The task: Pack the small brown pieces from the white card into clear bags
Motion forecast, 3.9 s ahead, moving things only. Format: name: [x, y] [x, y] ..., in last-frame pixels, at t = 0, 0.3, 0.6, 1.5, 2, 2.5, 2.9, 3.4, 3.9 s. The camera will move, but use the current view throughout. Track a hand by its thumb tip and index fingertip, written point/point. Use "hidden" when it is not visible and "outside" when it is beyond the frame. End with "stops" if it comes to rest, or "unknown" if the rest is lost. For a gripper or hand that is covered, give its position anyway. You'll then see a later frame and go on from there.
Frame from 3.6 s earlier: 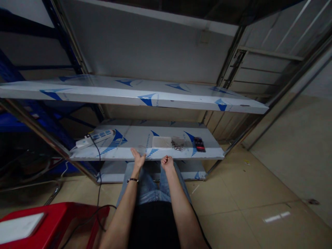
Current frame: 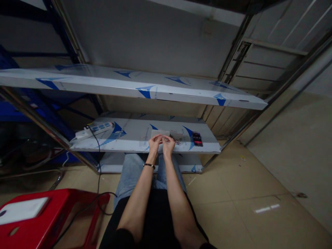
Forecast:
small clear plastic bag: [162, 138] [158, 144] [155, 143] [160, 148] [157, 147] [158, 146] [160, 146] [157, 146] [160, 139]
left hand: [161, 136]/[161, 135] [157, 142]/[156, 137] [152, 140]/[146, 133] [160, 143]/[159, 148] [158, 143]/[158, 148] [158, 142]/[158, 147] [159, 145]/[158, 147] [153, 145]/[154, 147] [157, 138]/[155, 140]
right hand: [163, 138]/[164, 136] [162, 139]/[164, 135] [159, 141]/[160, 141] [157, 143]/[159, 145] [155, 145]/[157, 146] [156, 142]/[159, 143] [159, 144]/[160, 145] [159, 144]/[160, 144] [162, 139]/[161, 138]

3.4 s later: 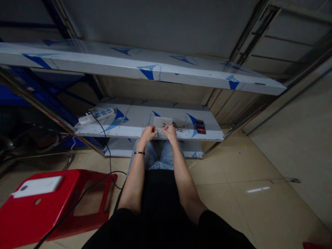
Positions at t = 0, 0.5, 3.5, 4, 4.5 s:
small clear plastic bag: [160, 132] [163, 126] [165, 133] [166, 133] [145, 124]
left hand: [156, 132]/[157, 134] [160, 124]/[158, 126] [167, 130]/[166, 133] [168, 133]/[166, 136] [148, 125]/[147, 126]
right hand: [162, 131]/[163, 130] [165, 126]/[164, 125] [173, 129]/[171, 129] unknown

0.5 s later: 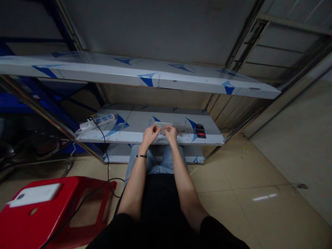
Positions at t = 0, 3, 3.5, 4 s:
small clear plastic bag: [162, 131] [164, 137] [166, 138] [145, 129]
left hand: [159, 129]/[158, 131] [167, 135]/[166, 137] [167, 138]/[166, 140] [148, 130]/[147, 131]
right hand: [164, 130]/[164, 129] [173, 134]/[171, 134] unknown

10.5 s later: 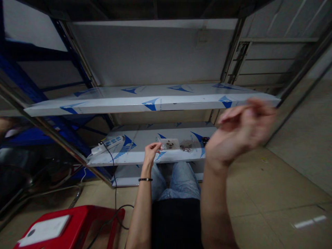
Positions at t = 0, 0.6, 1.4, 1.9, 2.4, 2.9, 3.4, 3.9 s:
small clear plastic bag: [162, 147] [164, 149] [164, 155] [165, 154] [168, 152] [167, 149] [167, 149] [169, 151]
left hand: [161, 145]/[162, 147] [164, 148]/[163, 149] [166, 150]/[164, 152] [164, 152]/[164, 153] [165, 151]/[165, 153] [161, 147]/[162, 146] [164, 150]/[163, 149] [167, 149]/[165, 147]
right hand: [229, 120]/[224, 113] [165, 147]/[167, 148] [162, 148]/[165, 151] [166, 151]/[166, 153] [171, 150]/[171, 144] [170, 146]/[169, 144] [171, 144]/[171, 145] [177, 145]/[171, 147]

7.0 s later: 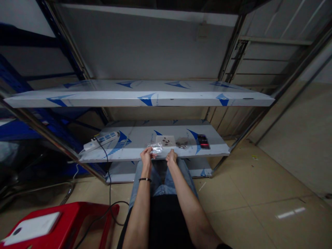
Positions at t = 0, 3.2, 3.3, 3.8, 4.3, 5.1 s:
small clear plastic bag: [156, 150] [149, 146] [149, 146] [149, 146] hidden hidden
small clear plastic bag: [182, 142] [183, 143] [182, 143] [176, 137] [161, 143] [164, 149]
left hand: [152, 148]/[153, 149] [162, 163]/[163, 161] [161, 163]/[162, 161] [164, 142]/[163, 140] [159, 143]/[159, 143] [166, 147]/[162, 149]
right hand: [172, 149]/[172, 153] [185, 140]/[187, 141] [183, 142]/[185, 142] [177, 135]/[179, 134] [165, 139]/[165, 140] [160, 144]/[162, 147]

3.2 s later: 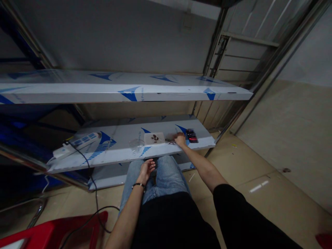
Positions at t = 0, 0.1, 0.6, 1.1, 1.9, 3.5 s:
small clear plastic bag: [172, 139] [171, 139] [165, 134] [150, 142] [153, 148] [150, 144]
left hand: [152, 162]/[152, 160] [152, 162]/[152, 160] [152, 140]/[152, 139] [148, 142]/[147, 142] [155, 146]/[152, 148] [147, 144]/[146, 144]
right hand: [174, 136]/[176, 137] [172, 138]/[174, 138] [166, 131]/[168, 130] [154, 137]/[154, 139] [149, 143]/[151, 145] [155, 139]/[155, 140]

